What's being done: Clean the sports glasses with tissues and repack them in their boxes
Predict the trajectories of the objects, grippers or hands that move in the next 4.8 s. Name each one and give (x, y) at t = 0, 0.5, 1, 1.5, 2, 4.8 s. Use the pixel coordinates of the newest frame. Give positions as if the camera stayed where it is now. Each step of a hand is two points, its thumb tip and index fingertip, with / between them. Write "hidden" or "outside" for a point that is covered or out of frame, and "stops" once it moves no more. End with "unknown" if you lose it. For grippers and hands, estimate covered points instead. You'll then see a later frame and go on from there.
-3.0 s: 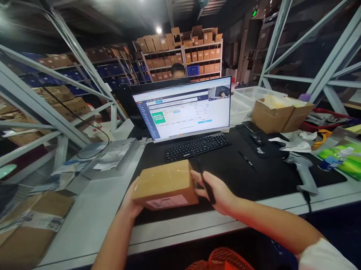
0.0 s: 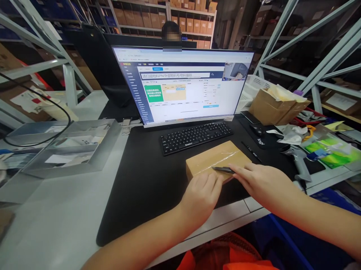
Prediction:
brown cardboard shipping box: (217, 161) (216, 163) (214, 164) (214, 168) (214, 171) (230, 162)
black utility knife: (225, 170) (240, 160) (270, 151) (286, 173) (286, 173) hidden
left hand: (216, 187)/(221, 178) (216, 187)/(222, 178) (218, 187)/(222, 180) (226, 159)/(226, 141) (230, 152)/(234, 144) (216, 199)/(208, 171)
right hand: (240, 176)/(231, 166) (251, 164)/(246, 157) (273, 157)/(270, 153) (246, 155)/(238, 149) (246, 156)/(235, 146) (247, 191)/(236, 164)

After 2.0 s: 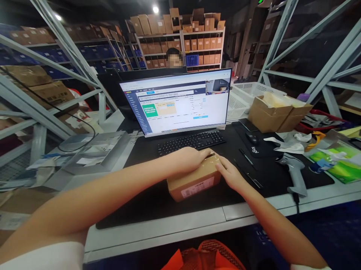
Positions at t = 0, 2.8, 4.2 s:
brown cardboard shipping box: (193, 177) (198, 169) hidden
left hand: (201, 159)/(209, 152) (181, 200)/(184, 176) (168, 176)/(168, 162)
right hand: (217, 163)/(212, 154) (215, 196)/(212, 171) unknown

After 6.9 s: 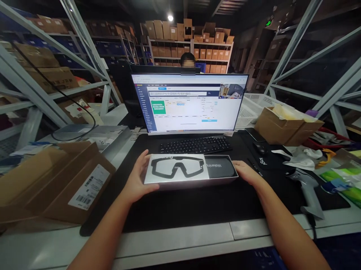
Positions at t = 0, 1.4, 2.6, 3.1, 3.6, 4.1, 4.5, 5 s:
box sleeve printed with glasses: (177, 170) (116, 169) stops
inner box tray: (217, 171) (208, 180) (205, 173) (197, 168) (197, 162) stops
dark grey glasses case: (219, 167) (206, 176) hidden (203, 215) (207, 201) (211, 193) (215, 193) (207, 201)
left hand: (159, 184)/(146, 150) (178, 192)/(180, 167) unknown
right hand: (229, 163)/(231, 167) (219, 185)/(226, 152) (215, 182)/(212, 159) (215, 179)/(209, 162) (226, 162)/(222, 164) (233, 199)/(233, 207) (237, 194)/(246, 203) (207, 201)/(209, 205)

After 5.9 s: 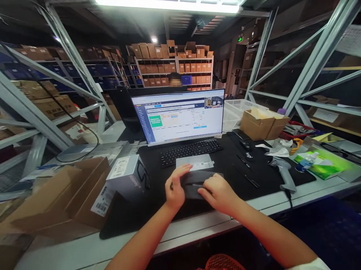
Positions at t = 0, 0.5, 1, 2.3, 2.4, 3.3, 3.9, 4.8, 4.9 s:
dark grey glasses case: (199, 185) (193, 186) (191, 188) (196, 186) (196, 186) (200, 185) (197, 184) (195, 150) (194, 152)
grey pouch with blue drawstring: hidden (189, 184) (190, 188) (230, 152) (233, 150) (226, 162) (226, 162) (223, 162) (223, 160)
small clear packet of nose pads: hidden hidden hidden (195, 187) (195, 187) (199, 185) (182, 155) (196, 165) (196, 165)
left hand: (171, 175)/(187, 170) (186, 181)/(188, 187) (191, 199)/(190, 178) (190, 196)/(189, 195) (187, 187)/(189, 193) (196, 182)/(193, 186) (179, 152)/(179, 153) (189, 160)/(185, 160) (188, 160)/(184, 160)
right hand: (202, 188)/(211, 195) (194, 184)/(194, 184) (193, 183)/(194, 186) unknown

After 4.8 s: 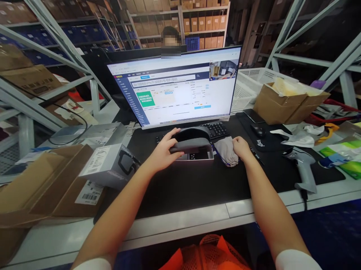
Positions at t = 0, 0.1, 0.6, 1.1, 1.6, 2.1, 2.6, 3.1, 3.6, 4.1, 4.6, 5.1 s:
dark grey glasses case: (191, 140) (190, 142) (183, 140) (192, 145) (193, 147) (196, 149) (165, 148) stops
grey pouch with blue drawstring: (227, 151) (227, 149) (244, 131) (246, 125) (238, 130) (225, 136) (197, 155) (172, 174) (197, 178) (184, 182) (183, 186) (202, 155)
left hand: (183, 152)/(178, 153) (182, 151)/(177, 151) (173, 151)/(168, 149) (184, 151)/(182, 150) (187, 158)/(187, 154) (191, 160)/(193, 148) (188, 170)/(189, 168) (182, 168)/(177, 161) (193, 174)/(189, 169) (185, 171)/(178, 174) (185, 180)/(188, 182) (186, 166)/(189, 147)
right hand: (234, 140)/(232, 142) (236, 138)/(235, 140) (261, 130)/(258, 132) (256, 130)/(256, 128) (250, 130)/(251, 129) (236, 132)/(237, 132) (211, 151)/(210, 152) (184, 176)/(176, 167) (195, 170)/(201, 173) (197, 173)/(204, 178) (192, 176)/(188, 171) (226, 144)/(223, 145)

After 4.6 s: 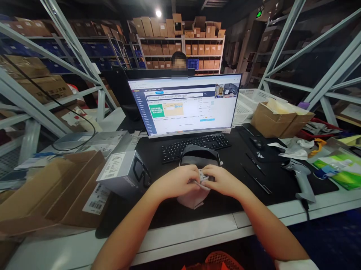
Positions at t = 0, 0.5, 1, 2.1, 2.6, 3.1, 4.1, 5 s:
grey pouch with blue drawstring: (195, 193) (213, 162) (223, 155) (219, 164) (209, 160) (206, 165) (206, 152) (207, 151)
black sports glasses: hidden hidden hidden hidden hidden hidden (238, 148) (220, 158)
left hand: (197, 186)/(200, 188) (199, 172)/(201, 155) (195, 153)/(199, 148) (209, 164)/(208, 160) (192, 157)/(191, 164) (189, 156)/(188, 162) (181, 149)/(179, 155) (199, 158)/(195, 164)
right hand: (202, 183)/(198, 178) (234, 153)/(232, 154) (258, 141)/(255, 144) (242, 148)/(238, 152) (231, 157)/(226, 156) (222, 162)/(217, 158) (240, 148)/(236, 144) (238, 165)/(233, 160)

